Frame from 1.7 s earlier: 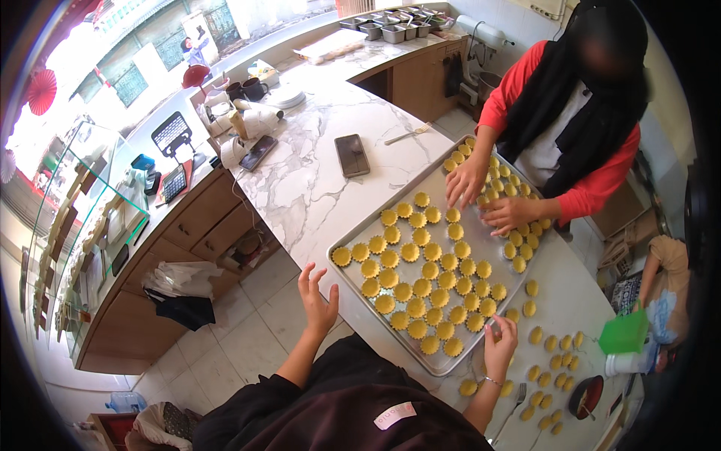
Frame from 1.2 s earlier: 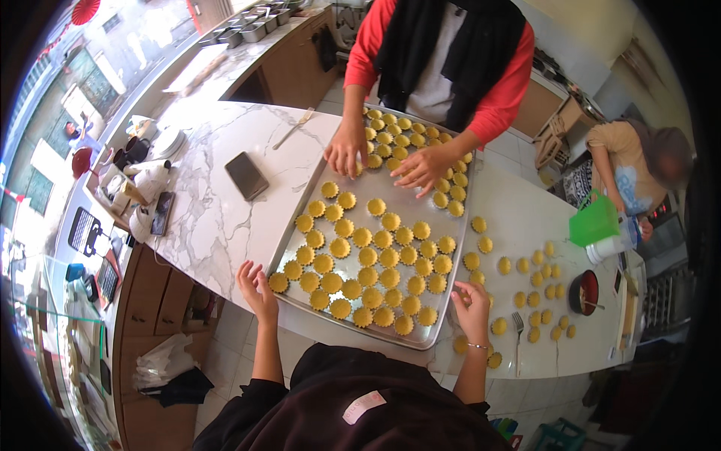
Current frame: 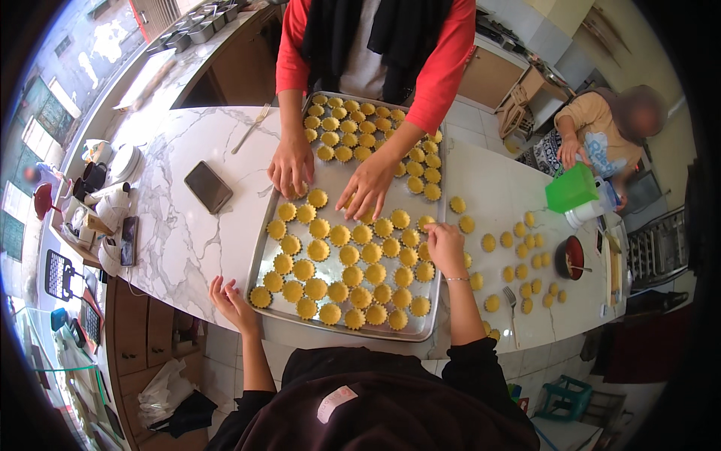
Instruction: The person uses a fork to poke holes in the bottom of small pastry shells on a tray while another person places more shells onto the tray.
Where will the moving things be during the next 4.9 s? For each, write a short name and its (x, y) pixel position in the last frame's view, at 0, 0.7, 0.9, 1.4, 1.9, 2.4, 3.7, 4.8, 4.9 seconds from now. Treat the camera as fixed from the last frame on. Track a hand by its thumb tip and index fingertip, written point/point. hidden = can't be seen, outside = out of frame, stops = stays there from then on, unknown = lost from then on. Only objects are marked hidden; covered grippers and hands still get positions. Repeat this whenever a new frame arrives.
yellow fluted pastry shell: (426, 224) (424, 214) (418, 207) (407, 200) (397, 189) stops
yellow fluted pastry shell: (400, 219) (400, 219) (400, 219) (400, 219) (400, 219) (400, 219) (413, 227) (426, 232) (428, 229)
right hand: (431, 235)/(426, 230) (430, 228)/(430, 220) (420, 223)/(419, 215) (414, 212)/(416, 202) (405, 210)/(402, 200) (399, 231)/(402, 213) (408, 238)/(415, 217) (419, 246)/(428, 219) (421, 242)/(432, 216)

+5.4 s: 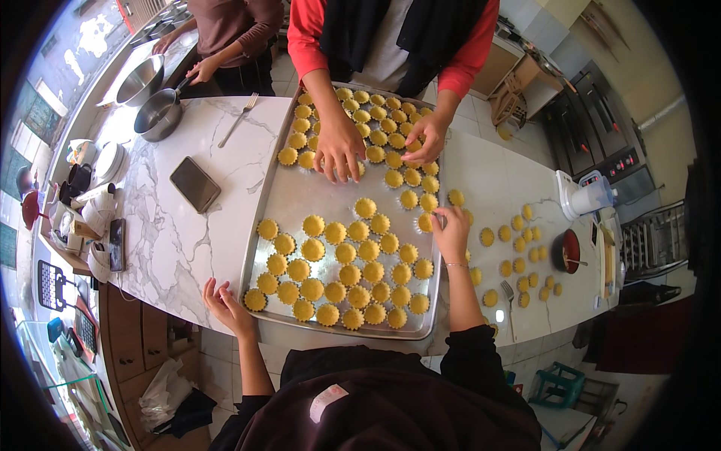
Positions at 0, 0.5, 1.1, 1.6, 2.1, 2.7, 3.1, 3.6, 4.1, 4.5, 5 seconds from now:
yellow fluted pastry shell: (408, 254) (408, 254) (409, 252) (406, 234) (408, 216) stops
yellow fluted pastry shell: (389, 244) (389, 244) (389, 244) (389, 244) (389, 244) (391, 236) (394, 232) (400, 232) stops
yellow fluted pastry shell: (402, 274) (402, 274) (402, 274) (402, 274) (402, 274) (402, 274) (402, 274) (402, 274) (404, 263) (401, 262) (382, 216)
right hand: (433, 217)/(437, 210) (431, 216)/(435, 210) (409, 263)/(418, 240) (406, 243)/(412, 223) (410, 227)/(418, 206) (386, 247)/(399, 217) (387, 243)/(402, 217) (400, 259)/(415, 230) (405, 261)/(417, 234) (390, 271)/(401, 237) (383, 230)/(394, 200)

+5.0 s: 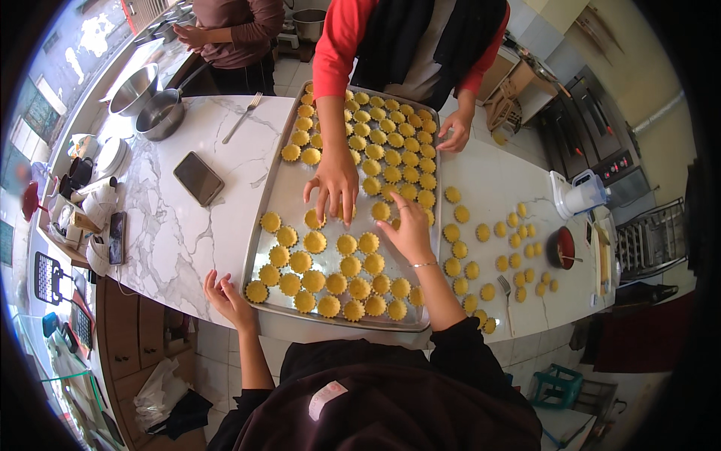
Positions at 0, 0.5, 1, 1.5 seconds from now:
right hand: (382, 225)/(393, 196) (420, 263)/(427, 237) (452, 234)/(458, 216) (446, 212)/(456, 182)

